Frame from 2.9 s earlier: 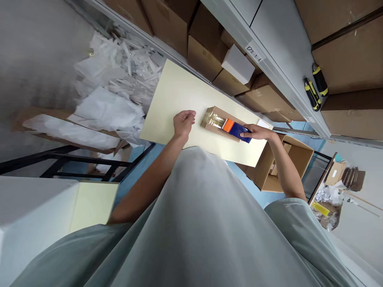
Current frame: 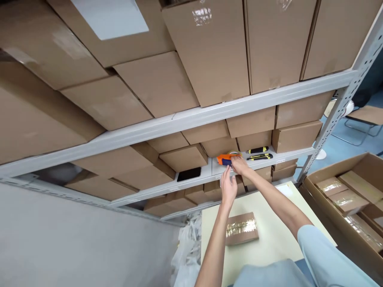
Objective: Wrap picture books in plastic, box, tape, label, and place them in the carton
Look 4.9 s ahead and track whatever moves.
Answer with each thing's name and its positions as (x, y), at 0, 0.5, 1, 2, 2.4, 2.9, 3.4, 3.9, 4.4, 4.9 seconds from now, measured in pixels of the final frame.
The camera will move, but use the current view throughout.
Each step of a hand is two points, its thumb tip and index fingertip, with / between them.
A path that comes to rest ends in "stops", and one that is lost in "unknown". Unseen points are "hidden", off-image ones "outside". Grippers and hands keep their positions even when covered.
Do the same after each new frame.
orange and blue tape dispenser: (228, 159) (230, 159) (230, 159) (230, 159) (229, 157) (241, 190) (269, 233) (276, 236) (284, 239) (285, 241)
left hand: (232, 176)/(232, 165) (226, 225)/(222, 221) (226, 227)/(225, 223) (225, 231)/(224, 222) (235, 210)/(235, 203) (257, 240)/(254, 233) (276, 254)/(272, 251) (270, 249)/(263, 238) (275, 254)/(277, 247) (278, 261)/(279, 260)
right hand: (234, 164)/(232, 159) (242, 215)/(246, 202) (251, 214)/(254, 215) (254, 199)/(253, 190) (235, 161)/(233, 154) (244, 197)/(242, 193) (275, 248)/(268, 245) (285, 253)/(279, 245) (294, 244)/(296, 248) (294, 245)/(297, 251)

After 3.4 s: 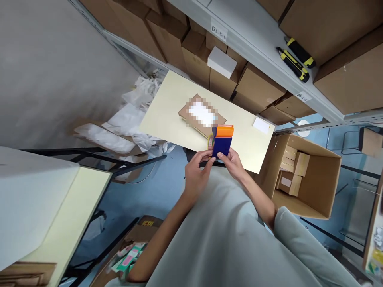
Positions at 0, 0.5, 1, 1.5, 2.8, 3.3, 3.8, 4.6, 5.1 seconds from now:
small cardboard box with white label: (202, 116) (202, 116) (202, 116) (202, 116) (202, 116) (202, 116) (199, 110) (211, 116) (214, 119)
orange and blue tape dispenser: (222, 141) (225, 147) (235, 154) (235, 156) (231, 145) (230, 145) (231, 148) (247, 155) (236, 130)
left hand: (214, 156)/(212, 152) (215, 149)/(215, 137) (219, 157)/(226, 154) (215, 162)/(217, 162) (199, 138)/(199, 139) (202, 129)/(200, 129) (214, 124)/(206, 121) (208, 130)/(203, 125) (207, 132)/(204, 127)
right hand: (218, 153)/(212, 146) (222, 161)/(221, 154) (236, 162)/(235, 165) (237, 163)/(234, 167) (230, 152)/(233, 149) (229, 152)/(232, 150) (228, 154)/(232, 152) (241, 158)/(245, 158) (238, 134)/(237, 137)

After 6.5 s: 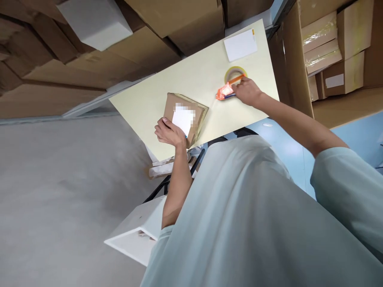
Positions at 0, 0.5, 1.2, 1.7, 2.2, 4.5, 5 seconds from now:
small cardboard box with white label: (185, 119) (179, 129) (174, 137) (174, 134) (157, 125) (154, 126) (155, 120)
orange and blue tape dispenser: (232, 85) (212, 111) (216, 130) (216, 102) hidden hidden hidden
left hand: (163, 120)/(166, 119) (176, 115)/(178, 112) (195, 135)/(191, 126) (199, 137)/(196, 127) (185, 132)/(189, 122) (155, 115)/(144, 104) (126, 110)/(141, 118)
right hand: (238, 91)/(236, 87) (217, 116)/(214, 115) (221, 132)/(215, 130) (222, 110)/(218, 104) unknown

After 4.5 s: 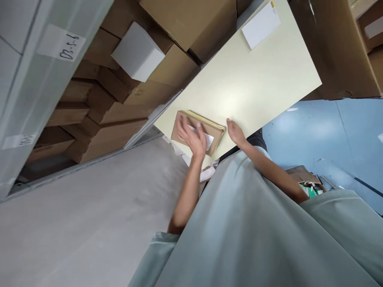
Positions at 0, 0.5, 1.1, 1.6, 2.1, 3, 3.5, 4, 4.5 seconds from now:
small cardboard box with white label: (198, 132) (203, 125) (218, 128) (228, 117) (238, 108) outside (323, 52) (317, 56) (313, 59)
small taped cardboard box: hidden hidden hidden hidden (321, 30) (321, 30) (321, 30) (321, 30) (312, 35)
left hand: (196, 122)/(184, 115) (176, 123)/(186, 128) (209, 129)/(213, 130) (217, 134)/(213, 122) (230, 127)/(220, 122) outside (317, 61)/(309, 62) (309, 60)/(299, 55) (300, 61)/(294, 39)

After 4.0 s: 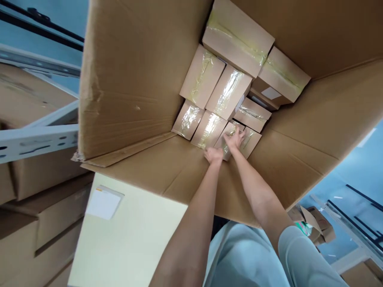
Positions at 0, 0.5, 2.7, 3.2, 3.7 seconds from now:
small cardboard box with white label: (229, 139) (228, 140) (240, 145) stops
left hand: (222, 147)/(212, 141) (219, 140)/(203, 122) (264, 180)/(258, 166) unknown
right hand: (225, 135)/(235, 127) (224, 131)/(238, 128) (214, 109)/(222, 110) (215, 121)/(225, 119) (204, 141)/(208, 135)

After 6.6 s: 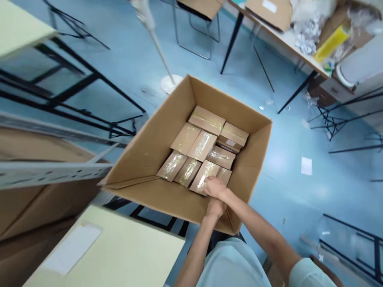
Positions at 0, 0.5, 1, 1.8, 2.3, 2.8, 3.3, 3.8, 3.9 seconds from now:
right hand: (204, 189)/(203, 185) outside/(160, 281) unknown

